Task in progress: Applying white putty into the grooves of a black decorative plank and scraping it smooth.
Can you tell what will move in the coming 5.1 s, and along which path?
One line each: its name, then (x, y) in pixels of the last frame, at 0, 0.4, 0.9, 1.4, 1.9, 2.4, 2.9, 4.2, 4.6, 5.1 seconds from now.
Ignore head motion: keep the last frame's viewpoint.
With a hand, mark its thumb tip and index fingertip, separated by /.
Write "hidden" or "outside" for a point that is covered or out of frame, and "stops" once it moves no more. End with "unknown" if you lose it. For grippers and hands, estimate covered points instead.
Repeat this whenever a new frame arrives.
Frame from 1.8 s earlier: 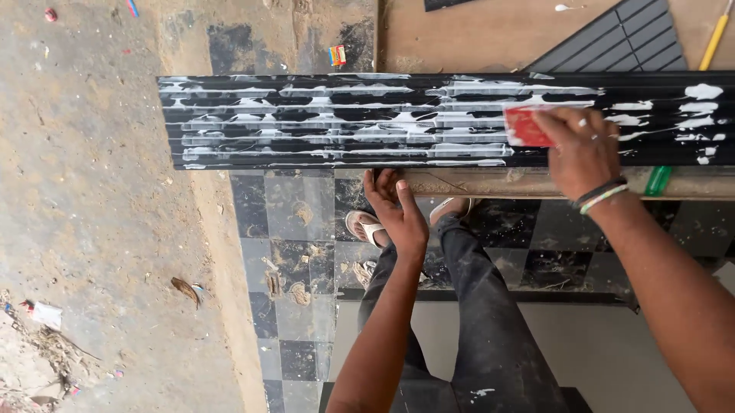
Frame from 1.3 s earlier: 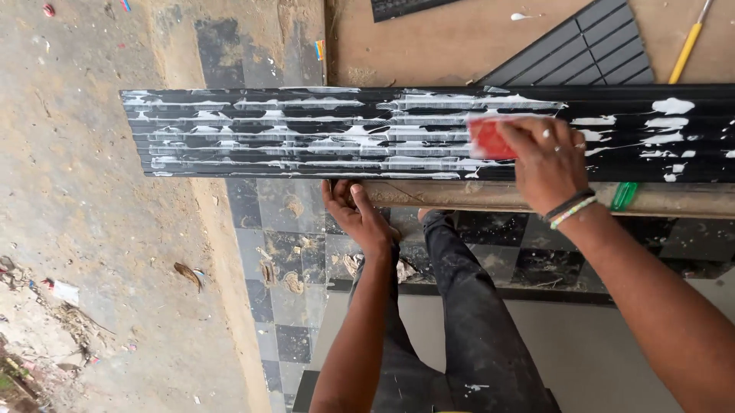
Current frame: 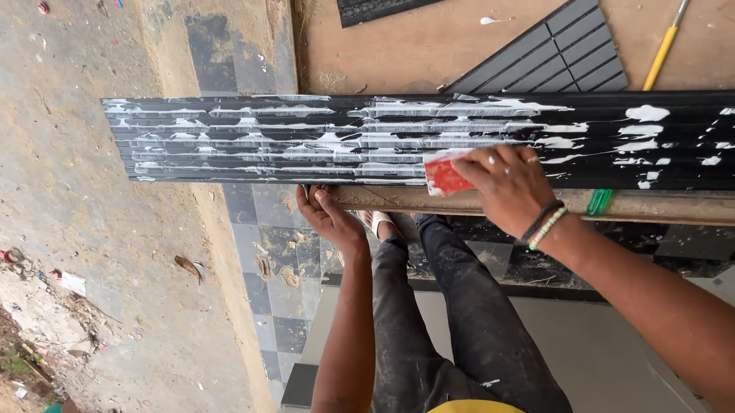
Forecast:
red plastic putty scraper: (450, 172) (552, 109) (661, 121) (554, 176) (612, 152) (664, 211) outside (731, 81) (681, 166) (693, 175)
left hand: (320, 194)/(299, 184) (316, 194)/(299, 184) (316, 193)/(302, 180) (317, 190)/(308, 176) (319, 188)/(310, 175) (391, 198)/(370, 194) (529, 206)/(525, 193) (516, 167)/(523, 155) (514, 183)/(521, 165) (514, 205)/(517, 181)
right hand: (482, 183)/(462, 166) (579, 137)/(555, 105) (679, 162)/(668, 126) (580, 190)/(568, 161) (630, 175)/(620, 144) (699, 218)/(682, 189) outside outside (698, 191)/(688, 169) (722, 189)/(706, 167)

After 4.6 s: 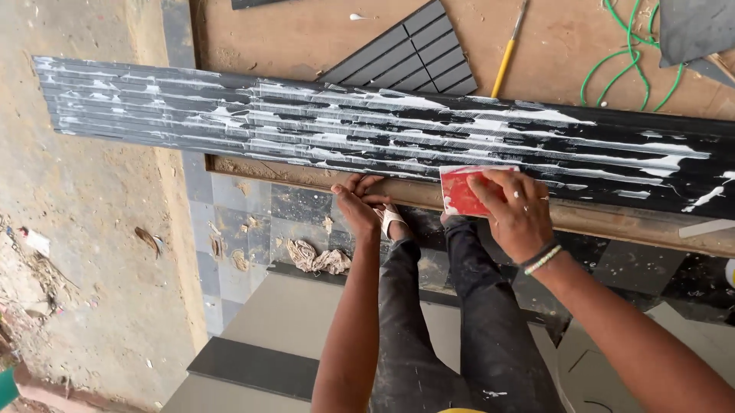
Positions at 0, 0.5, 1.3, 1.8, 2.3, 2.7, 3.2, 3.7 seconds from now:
red plastic putty scraper: (466, 190) (472, 199) (490, 169) (506, 206) (618, 141) (612, 205) (634, 146) (596, 235)
left hand: (333, 193)/(363, 178) (329, 213)/(359, 193) (351, 185)/(376, 180) (351, 196)/(374, 193) (342, 206)/(365, 199) (352, 204)/(372, 196) (352, 208)/(373, 199) (357, 205)/(380, 196)
right hand: (485, 215)/(466, 193) (499, 215)/(477, 192) (522, 185)/(499, 162) (538, 224)/(513, 210) (666, 152)/(641, 137) (649, 211)/(626, 195) (678, 161)/(656, 143) (632, 241)/(606, 227)

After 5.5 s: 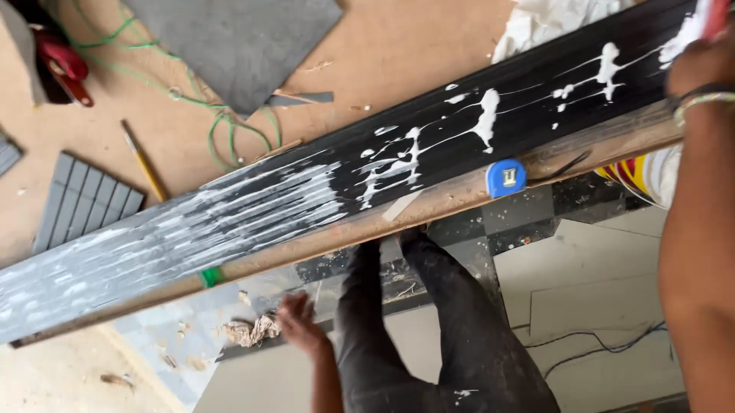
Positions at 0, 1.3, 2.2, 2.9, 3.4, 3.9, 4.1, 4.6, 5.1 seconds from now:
red plastic putty scraper: (712, 17) (317, 163) (295, 197) (411, 91) (351, 142) (442, 137) (479, 135) (506, 133) (551, 161)
left hand: (282, 314)/(288, 301) (297, 271)/(308, 253) (270, 266)/(286, 245) (253, 267)/(277, 240) (266, 265)/(292, 241) (244, 222)/(225, 206) (264, 200)/(238, 191) (344, 193)/(321, 166) (437, 229)/(415, 186)
right hand: (673, 71)/(685, 43) (347, 162)/(319, 153) (320, 194)/(290, 181) (419, 79)/(425, 58) (360, 128)/(353, 114) unknown

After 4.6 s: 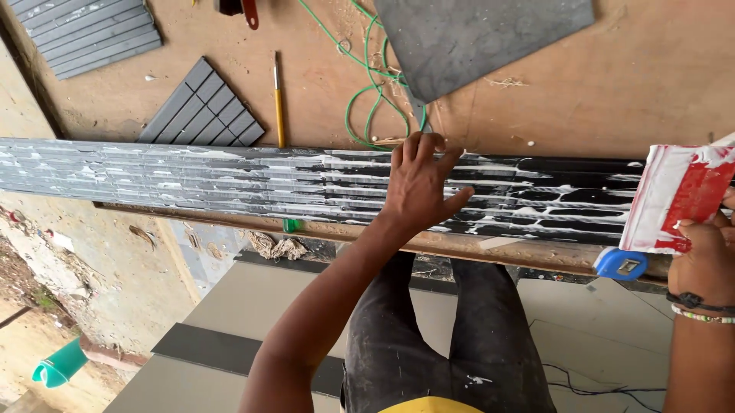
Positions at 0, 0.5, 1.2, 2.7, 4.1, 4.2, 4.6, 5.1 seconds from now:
red plastic putty scraper: (678, 198) (717, 256) (510, 196) (630, 190) (642, 214) (628, 208) (611, 256) (609, 202)
blue tape measure: (621, 264) (621, 264) (621, 264) (621, 264) (690, 125) (668, 139) stops
left hand: (468, 191)/(457, 151) (532, 258)/(530, 203) (407, 287)/(396, 261) (380, 237)/(385, 222) (610, 81)/(565, 45) (586, 88)/(538, 61) (498, 260)/(487, 248) (622, 89)/(581, 59)
right hand: (685, 227)/(707, 197) (713, 288)/outside (536, 218)/(521, 197) (651, 221)/(637, 199) (677, 234)/(667, 210) (657, 232)/(647, 208) (645, 276)/(624, 252) (637, 226)/(623, 199)

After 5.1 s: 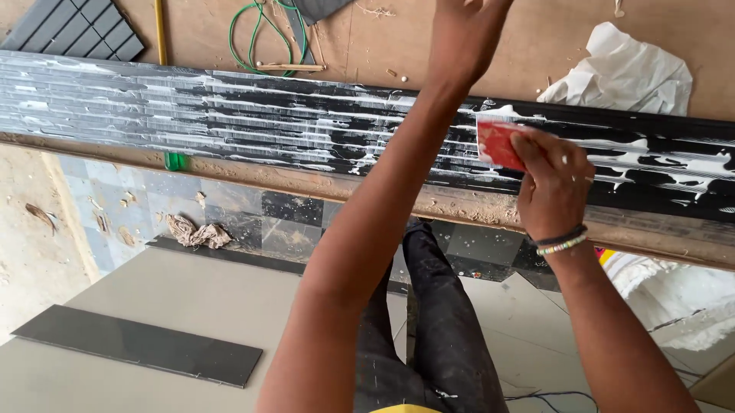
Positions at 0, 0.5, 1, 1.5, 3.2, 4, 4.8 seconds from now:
red plastic putty scraper: (503, 143) (472, 230) (484, 188) (636, 265) (717, 232) outside (694, 338)
left hand: (502, 1)/outside (365, 215)/(374, 211) (399, 222)/(401, 215) (473, 272)/(476, 268) (706, 249)/(689, 227) (711, 269)/(683, 247) (684, 351)/(666, 322)
right hand: (529, 171)/(513, 138) (502, 238)/(480, 217) (520, 200)/(499, 174) (627, 276)/(631, 257) unknown

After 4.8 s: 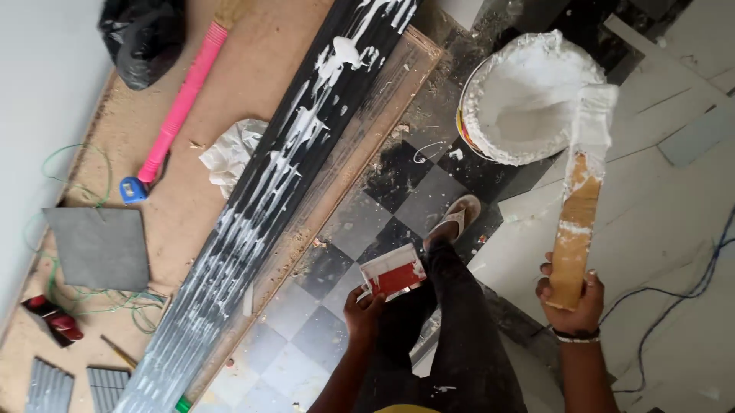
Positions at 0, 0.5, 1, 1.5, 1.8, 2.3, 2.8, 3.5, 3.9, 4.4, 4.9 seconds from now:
red plastic putty scraper: (394, 273) (325, 284) (226, 410) outside (206, 404) (244, 290) (394, 218) (430, 234) (451, 240) (405, 161) (398, 160)
flat putty-coated wooden stick: (580, 197) (505, 171) (315, 300) (243, 375) (247, 353) (491, 239) (569, 164) (528, 161) (534, 215) stops
left hand: (382, 294)/(369, 286) (323, 317)/(309, 312) outside outside outside (260, 307)/(251, 302) (376, 262)/(362, 248) (420, 255)/(408, 258) (434, 265)/(422, 259) (368, 318)/(372, 316) (361, 275)/(352, 267)
right hand: (592, 277)/(557, 260) (540, 244)/(528, 236) (378, 304)/(373, 273) (308, 368)/(293, 336) (315, 365)/(309, 332) (486, 291)/(517, 276) (546, 209)/(573, 203) (520, 220)/(556, 208) (472, 271)/(468, 256) (412, 170)/(402, 160) (416, 155)/(391, 158)

